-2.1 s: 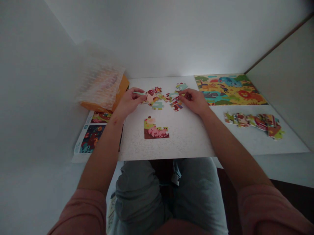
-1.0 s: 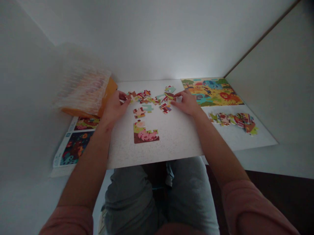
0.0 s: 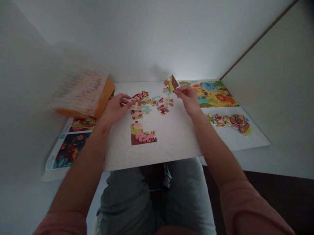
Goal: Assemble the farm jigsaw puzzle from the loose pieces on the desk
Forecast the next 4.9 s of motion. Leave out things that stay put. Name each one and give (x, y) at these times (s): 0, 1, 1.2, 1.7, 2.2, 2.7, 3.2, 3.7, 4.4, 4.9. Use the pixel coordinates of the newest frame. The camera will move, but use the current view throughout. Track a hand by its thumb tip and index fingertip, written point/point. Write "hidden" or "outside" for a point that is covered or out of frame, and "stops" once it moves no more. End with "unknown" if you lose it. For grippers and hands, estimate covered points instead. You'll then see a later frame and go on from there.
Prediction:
brown and green edge puzzle piece: (172, 84) (162, 92) (163, 92) (168, 94) stops
white fence puzzle piece: hidden (168, 102) (168, 102) (168, 102) (169, 102) (169, 102) (168, 96) (170, 102) (156, 110) (156, 109)
brown puzzle piece with fence: (137, 104) (135, 96) (135, 95) (131, 103) (135, 108) hidden hidden hidden (147, 105) (145, 108)
right hand: (171, 90)/(179, 92) (169, 95)/(175, 94) (169, 94)/(176, 93) (172, 94)/(175, 94) (170, 104)/(172, 100) (168, 104)/(173, 98) (170, 95)/(172, 94) (169, 98)/(171, 98) (151, 119)/(155, 106) (153, 118)/(155, 103)

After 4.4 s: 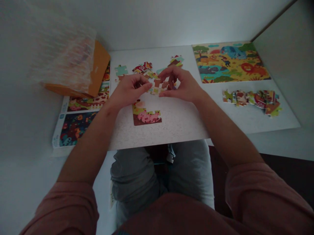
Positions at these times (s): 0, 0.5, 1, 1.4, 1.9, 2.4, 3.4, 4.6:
white fence puzzle piece: (161, 85) (160, 83) (167, 77) (167, 77) (182, 76) hidden hidden hidden
brown puzzle piece with fence: (150, 80) (148, 84) (135, 83) (135, 83) hidden hidden hidden hidden
red barn puzzle piece: (140, 69) (140, 69) (140, 69) (140, 69) (140, 69) (141, 68) (129, 65) (129, 65)
left hand: (153, 86)/(147, 89) (145, 72)/(140, 81) (135, 67)/(131, 76) (139, 70)/(134, 78) (147, 91)/(149, 84) (144, 88)/(145, 77) (148, 92)/(150, 81) (149, 94)/(149, 80)
right hand: (155, 97)/(159, 81) (157, 96)/(159, 76) (166, 88)/(166, 72) (169, 84)/(169, 70) (181, 78)/(185, 74) (167, 84)/(168, 73) (164, 86)/(163, 75) (174, 73)/(176, 67)

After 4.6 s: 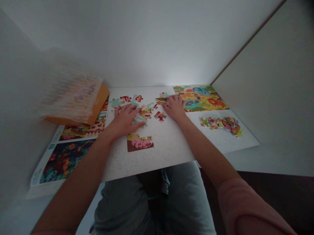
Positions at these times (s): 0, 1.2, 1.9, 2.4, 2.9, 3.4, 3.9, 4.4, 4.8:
brown and green edge puzzle piece: (162, 101) (164, 101) (160, 106) (159, 141) (157, 141) (158, 141) (158, 142) stops
left hand: (143, 122)/(142, 110) (138, 117)/(139, 110) (141, 128)/(137, 109) (143, 134)/(140, 110) (143, 134)/(140, 109) (143, 134)/(140, 109) (144, 133)/(140, 110) (140, 121)/(137, 109) (139, 117)/(137, 107)
right hand: (163, 104)/(163, 100) (160, 100)/(166, 99) (160, 104)/(166, 100) (161, 143)/(161, 133) (162, 147)/(157, 135) (159, 158)/(150, 144) (155, 159)/(146, 143) (163, 130)/(161, 118) (170, 113)/(170, 108)

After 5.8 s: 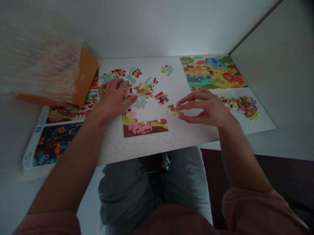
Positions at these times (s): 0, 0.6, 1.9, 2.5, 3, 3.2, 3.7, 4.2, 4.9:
white fence puzzle piece: (175, 112) (175, 122) hidden hidden hidden hidden hidden hidden hidden
brown puzzle piece with fence: hidden hidden (115, 87) (115, 87) (118, 90) (121, 88) (131, 81) (125, 81) hidden
left hand: (134, 94)/(129, 83) (134, 95)/(129, 82) (132, 95)/(116, 81) (116, 90)/(109, 82) (121, 93)/(113, 87) (120, 89)/(117, 82) (126, 89)/(124, 77) (119, 84)/(114, 72) (121, 92)/(113, 88)
right hand: (178, 115)/(174, 111) (180, 123)/(175, 123) (152, 94)/(149, 83) (149, 93)/(148, 88) (154, 81)/(151, 77) (161, 77)/(158, 77) (152, 91)/(147, 89) (152, 94)/(150, 84) (146, 90)/(148, 84)

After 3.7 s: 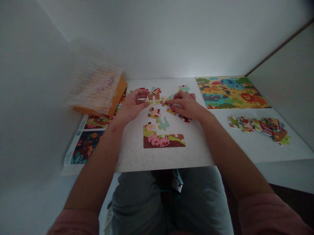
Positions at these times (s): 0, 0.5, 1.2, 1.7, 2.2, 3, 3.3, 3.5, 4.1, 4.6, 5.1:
green puzzle piece with fence: (165, 103) (165, 103) (164, 102) (161, 97) (158, 110) (161, 105) (183, 105) (195, 133) (190, 139) stops
left hand: (149, 104)/(148, 94) (143, 100)/(141, 91) (142, 106)/(136, 103) (161, 103)/(154, 104) (162, 99)/(153, 107) (149, 88)/(145, 98) (152, 96)/(146, 103) (148, 91)/(145, 102) (147, 88)/(147, 100) (145, 93)/(145, 99) (140, 106)/(137, 103)
right hand: (170, 106)/(164, 104) (169, 109)/(168, 100) (164, 105)/(166, 100) (163, 99)/(168, 95) (158, 118)/(155, 100) (159, 114)/(159, 100) (180, 115)/(179, 102) (195, 137)/(193, 126) (193, 145)/(187, 133) (194, 144)/(185, 142) (193, 123)/(190, 115)

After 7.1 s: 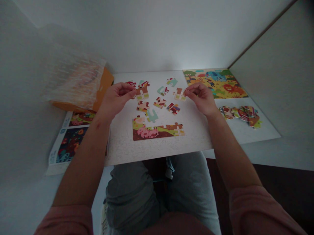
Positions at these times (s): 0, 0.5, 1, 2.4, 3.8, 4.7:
brown puzzle piece with fence: (142, 94) (144, 94) (146, 96) (192, 127) stops
left hand: (139, 91)/(134, 93) (142, 93)/(134, 92) (146, 94)/(136, 94) (149, 88)/(141, 94) (147, 89)/(139, 94) (143, 90)/(139, 94)
right hand: (182, 92)/(187, 92) (185, 93)/(187, 92) (183, 93)/(186, 90) (193, 133)/(187, 130) (195, 133)/(188, 130) (193, 134)/(190, 127)

